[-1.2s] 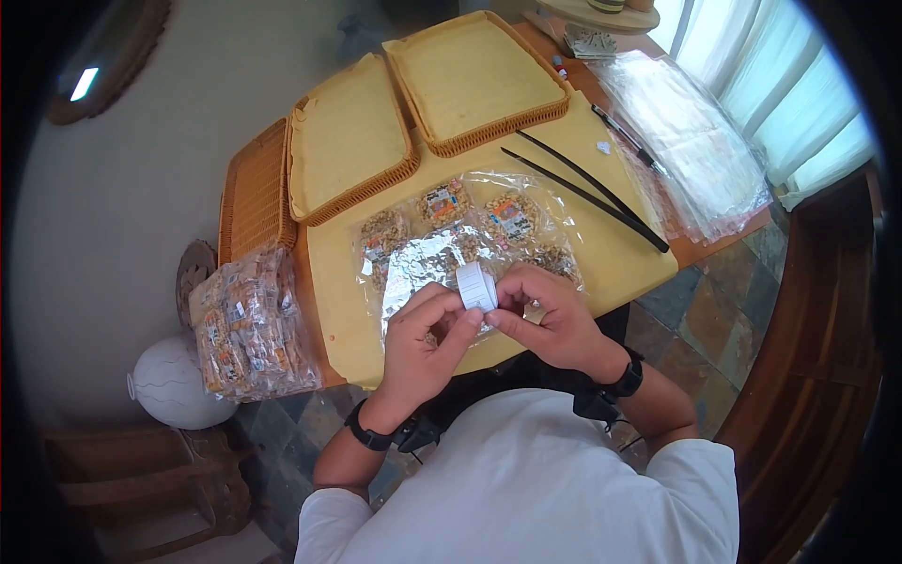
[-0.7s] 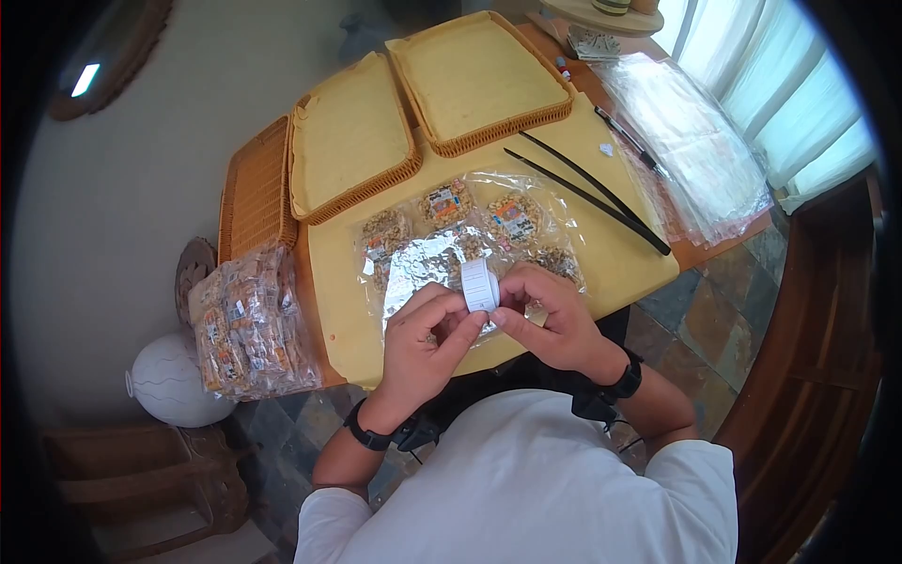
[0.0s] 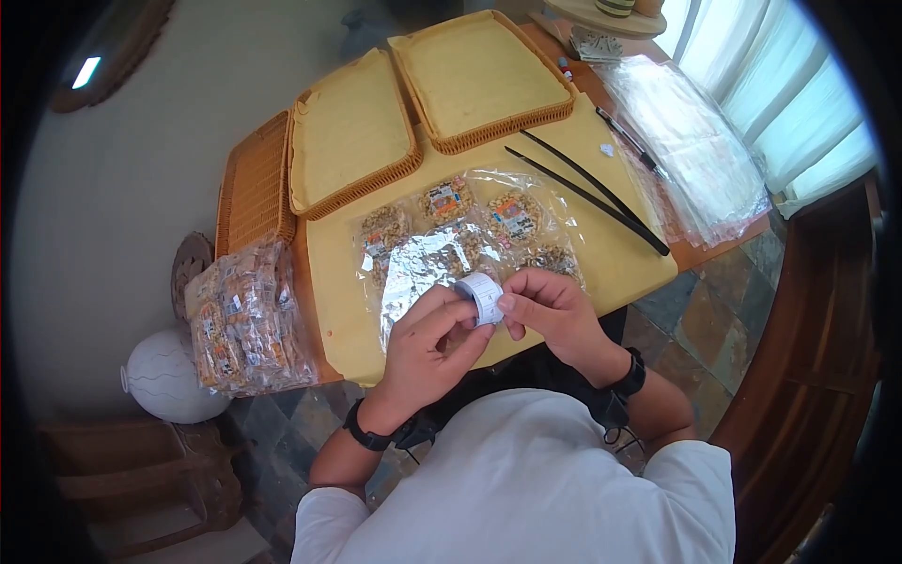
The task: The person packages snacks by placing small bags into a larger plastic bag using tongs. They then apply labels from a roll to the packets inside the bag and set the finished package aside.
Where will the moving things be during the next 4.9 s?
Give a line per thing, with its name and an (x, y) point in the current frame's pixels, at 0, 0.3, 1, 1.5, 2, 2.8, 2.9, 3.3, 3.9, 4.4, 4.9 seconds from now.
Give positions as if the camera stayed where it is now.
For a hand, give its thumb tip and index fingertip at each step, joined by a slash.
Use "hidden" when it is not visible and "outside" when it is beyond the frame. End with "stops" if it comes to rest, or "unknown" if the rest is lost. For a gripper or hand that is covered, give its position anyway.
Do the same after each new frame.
white label roll: (481, 298) (477, 295) (466, 296) (461, 303) (462, 307) (461, 308) (461, 308) (460, 305) (411, 309) (448, 294) (591, 141)
left hand: (487, 329)/(477, 320) (475, 321)/(472, 314) (475, 324)/(470, 311) (471, 331)/(470, 312) (472, 331)/(469, 316) (471, 332)/(470, 316) (471, 332)/(470, 315) (473, 330)/(468, 317) (433, 327)/(423, 318) (479, 316)/(468, 304) (361, 326)/(356, 302)
right hand: (501, 306)/(500, 308) (489, 324)/(484, 305) (491, 324)/(487, 305) (483, 328)/(484, 308) (490, 328)/(484, 306) (489, 331)/(484, 311) (489, 331)/(485, 311) (491, 320)/(488, 311) (550, 254)/(534, 248) (490, 300)/(477, 256) (583, 146)/(600, 125)

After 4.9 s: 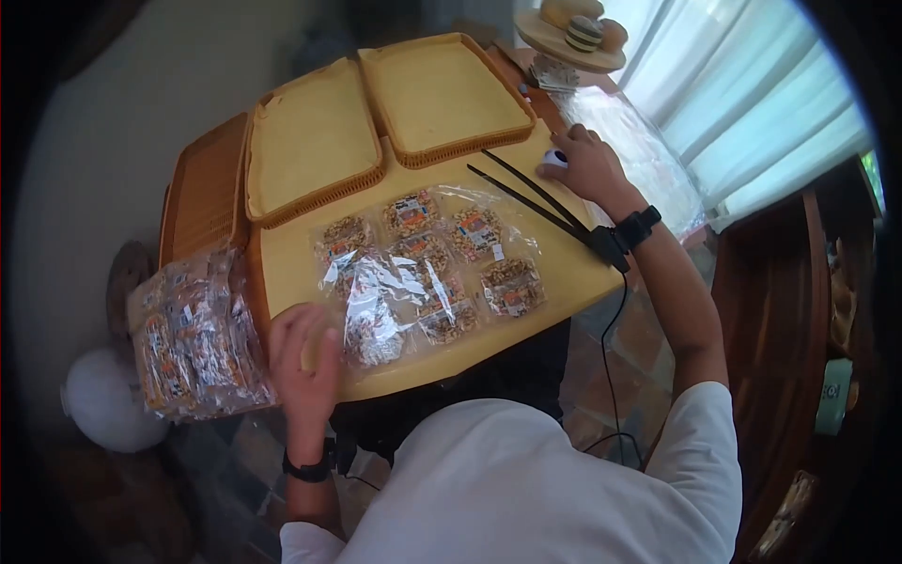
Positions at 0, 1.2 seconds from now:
white label roll: (555, 162) (544, 178)
large clear bag of snack packets: (423, 272) (388, 249)
small white label sticker: (498, 252) (490, 209)
left hand: (331, 338)/(325, 313) (298, 285)/(303, 284)
right hand: (543, 167)/(559, 149) (451, 155)/(449, 176)

